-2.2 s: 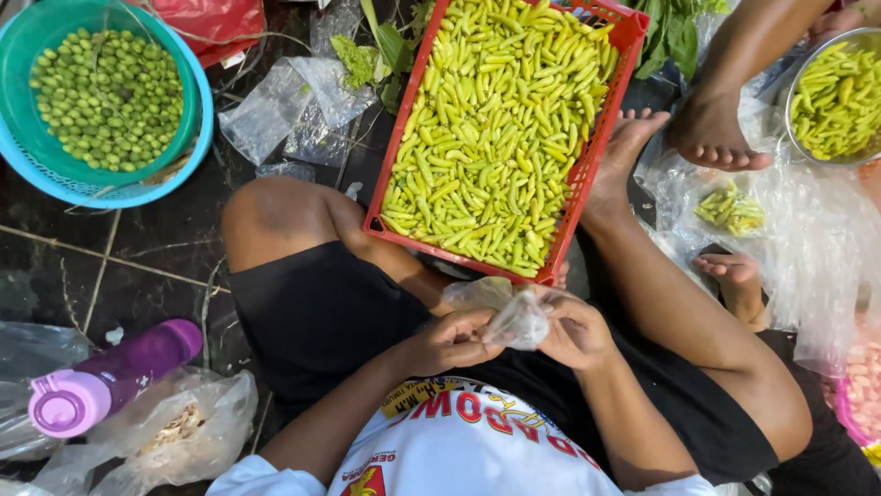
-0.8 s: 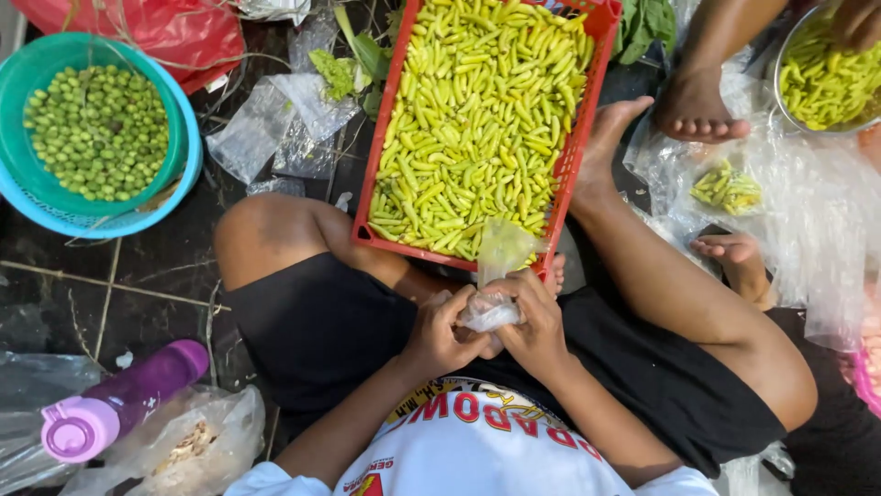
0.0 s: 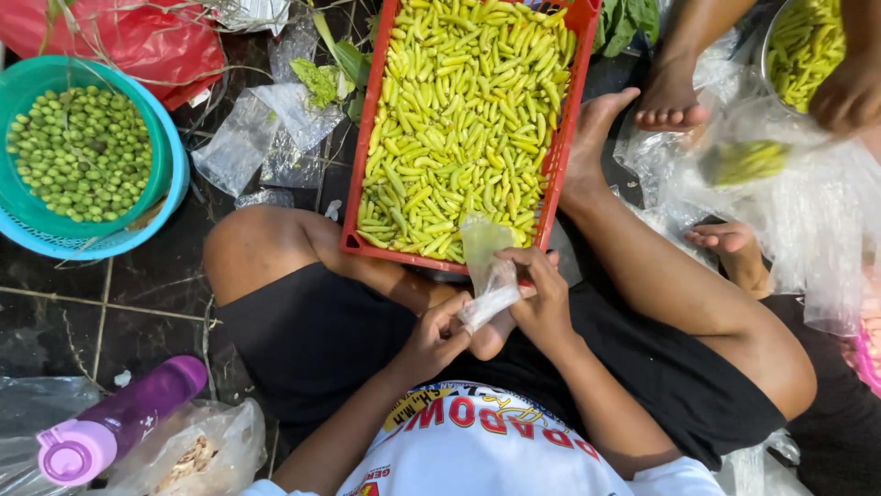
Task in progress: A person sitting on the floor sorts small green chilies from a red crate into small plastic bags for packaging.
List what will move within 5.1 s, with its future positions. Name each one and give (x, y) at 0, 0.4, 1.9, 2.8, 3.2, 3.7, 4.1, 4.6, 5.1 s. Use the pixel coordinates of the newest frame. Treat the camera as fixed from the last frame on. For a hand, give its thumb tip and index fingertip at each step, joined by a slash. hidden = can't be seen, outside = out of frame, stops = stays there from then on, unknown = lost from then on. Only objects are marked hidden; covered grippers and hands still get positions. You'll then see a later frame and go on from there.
small clear plastic bag: (489, 276) (474, 295) (372, 204) (404, 201) (414, 200) (418, 194) (416, 198) (425, 189) (425, 198)
handful of green chilies: hidden hidden hidden (494, 214) (498, 194) (502, 197) (498, 201) (510, 202) (506, 202)
left hand: (466, 335)/(478, 319) (471, 335)/(485, 308) (423, 236)/(422, 234) (459, 229)/(462, 217) (472, 223)/(482, 205) (475, 220)/(475, 204) (472, 222)/(463, 222) (482, 226)/(476, 227) (488, 232)/(485, 232)
right hand: (499, 270)/(499, 255) (483, 311)/(481, 273) (436, 199)/(448, 138) (473, 205)/(463, 200) (495, 158)/(478, 172) (502, 212)/(488, 175) (487, 206)/(481, 172) (509, 194)/(502, 175) (503, 212)/(500, 180)

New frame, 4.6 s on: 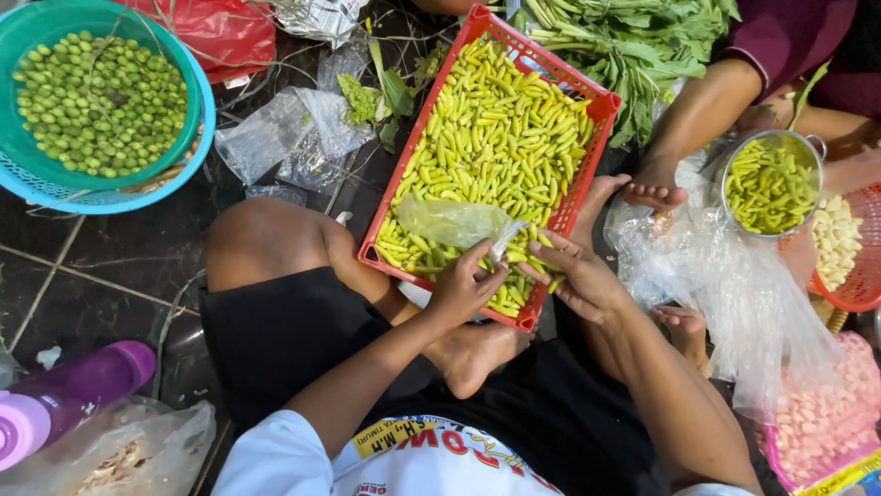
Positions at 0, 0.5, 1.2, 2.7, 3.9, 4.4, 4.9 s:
small clear plastic bag: (457, 223) (456, 231) (459, 231) (459, 250) stops
handful of green chilies: hidden hidden hidden hidden hidden (504, 188) (542, 229)
left hand: (503, 268)/(496, 268) (509, 274)/(505, 273) (505, 272)/(502, 272) (485, 279)/(494, 281) (470, 267)/(472, 275) (470, 272)/(476, 275) (469, 270)/(485, 269)
right hand: (534, 244)/(525, 227) (529, 259)/(524, 231) (536, 276)/(520, 229) (504, 273)/(493, 255) (507, 162)/(523, 147) (483, 209)/(501, 161) (526, 232)/(523, 204)

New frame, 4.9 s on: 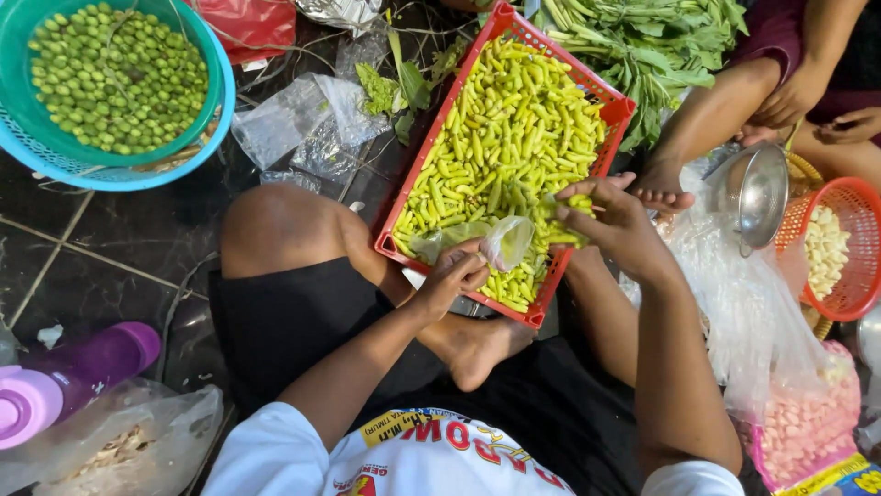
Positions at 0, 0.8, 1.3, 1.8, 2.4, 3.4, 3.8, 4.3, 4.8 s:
small clear plastic bag: (482, 241) (464, 240) (469, 242) (476, 239) (477, 239) (478, 244) stops
handful of green chilies: (564, 220) (522, 214) (531, 243) (536, 229) (537, 240) (524, 248) hidden hidden hidden
right hand: (549, 223)/(547, 196) (517, 230)/(518, 207) (516, 240)/(510, 236) (517, 238)/(521, 218) (541, 254)/(530, 219) (537, 246)/(520, 224) (532, 249)/(524, 229) (464, 165)/(498, 116) (525, 199)/(531, 163)

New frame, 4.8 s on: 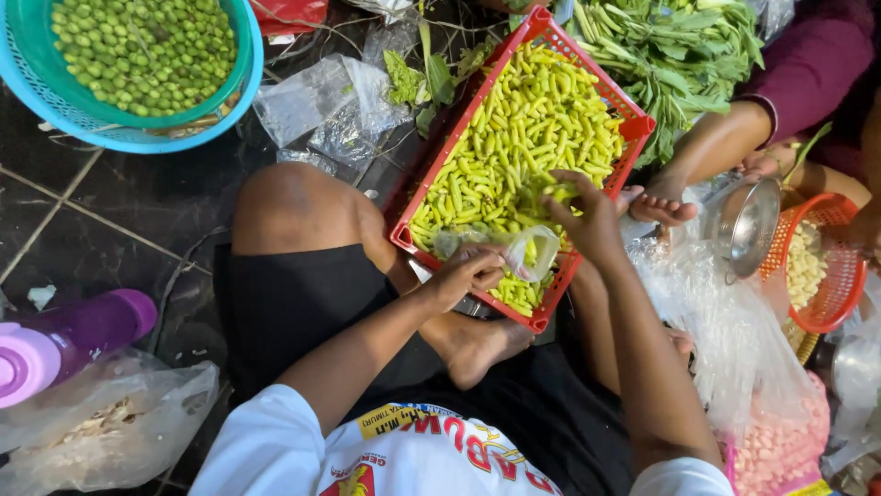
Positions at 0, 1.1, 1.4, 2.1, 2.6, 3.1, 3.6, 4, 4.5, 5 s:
small clear plastic bag: (502, 249) (487, 251) (488, 250) (488, 251) (486, 250) (488, 250) (493, 254) (512, 256) (520, 266) (521, 262)
handful of green chilies: (553, 197) (559, 255) (556, 259) (544, 251) (537, 254) (530, 259) (536, 255) hidden hidden hidden
left hand: (504, 261)/(507, 272) (502, 260)/(524, 248) (504, 262)/(526, 255) (506, 267)/(521, 271) (511, 263)/(514, 274) (519, 268)/(503, 282) (512, 268)/(525, 276) (514, 277)/(535, 283) (513, 283)/(531, 291) (509, 274)/(533, 283)
right hand: (546, 207)/(555, 173) (559, 273)/(538, 244) (548, 272)/(529, 248) (552, 270)/(539, 235) (531, 272)/(532, 245) (534, 283)/(539, 269) (545, 276)/(546, 240) (579, 246)/(574, 236) (510, 168)/(537, 131) (532, 208)/(533, 187)

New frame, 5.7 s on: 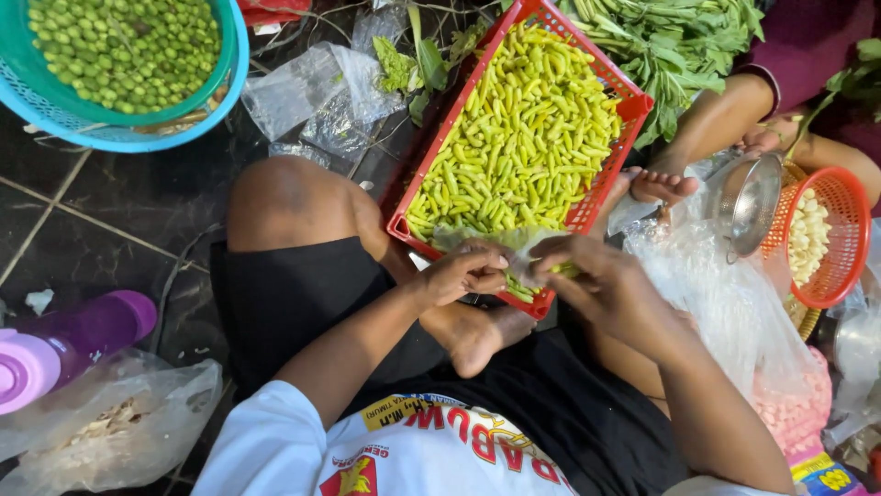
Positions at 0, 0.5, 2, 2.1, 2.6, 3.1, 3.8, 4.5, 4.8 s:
handful of green chilies: (560, 267) (547, 275) (546, 264) (542, 263) hidden hidden hidden hidden hidden
handful of green chilies: hidden hidden hidden hidden hidden hidden (618, 220) (557, 257) (552, 266)
left hand: (505, 264)/(529, 267) (501, 260)/(527, 264) (511, 261)/(544, 261) (509, 261)/(542, 261) (507, 254)/(465, 281) (508, 261)/(531, 277) (500, 255)/(528, 271) (508, 232)/(464, 279) (509, 235)/(466, 281)
right hand: (529, 279)/(526, 262) (536, 289)/(532, 279) (541, 287)/(536, 258) (552, 286)/(540, 247) (540, 129)/(544, 93) (497, 102)/(506, 89) (581, 226)/(581, 206) (538, 264)/(542, 239) (539, 281)/(532, 257)

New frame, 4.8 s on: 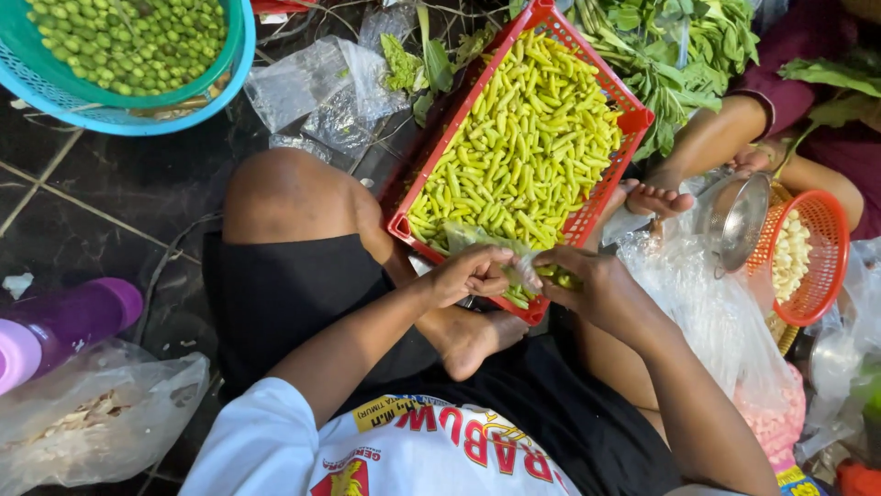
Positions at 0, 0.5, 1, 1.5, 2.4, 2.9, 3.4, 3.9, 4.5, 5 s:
small clear plastic bag: (497, 254) (498, 254) (501, 251) (505, 253) (515, 240) (522, 235) (522, 245) (507, 247) (514, 242) (507, 249)
handful of green chilies: (555, 273) (559, 261) (565, 249) (556, 260) hidden hidden hidden hidden hidden hidden
handful of green chilies: hidden hidden hidden hidden hidden (571, 200) (630, 269) (577, 265) (576, 253) (561, 257)
left hand: (516, 240)/(471, 285) (511, 253)/(497, 295) (518, 237)/(472, 283) (514, 253)/(549, 278) (502, 236)/(500, 293) (509, 262)/(540, 268) (516, 290)/(545, 279) (518, 293)/(553, 280) (525, 289)/(550, 272) (524, 291)/(549, 273)
right hand: (541, 288)/(535, 263) (548, 269)/(537, 248) (563, 268)/(559, 231) (563, 271)/(546, 258) (535, 207)/(548, 154) (556, 227)/(555, 192) (634, 293)/(609, 259) (579, 258)/(569, 237) (573, 264)/(567, 217) (565, 279)/(550, 225)

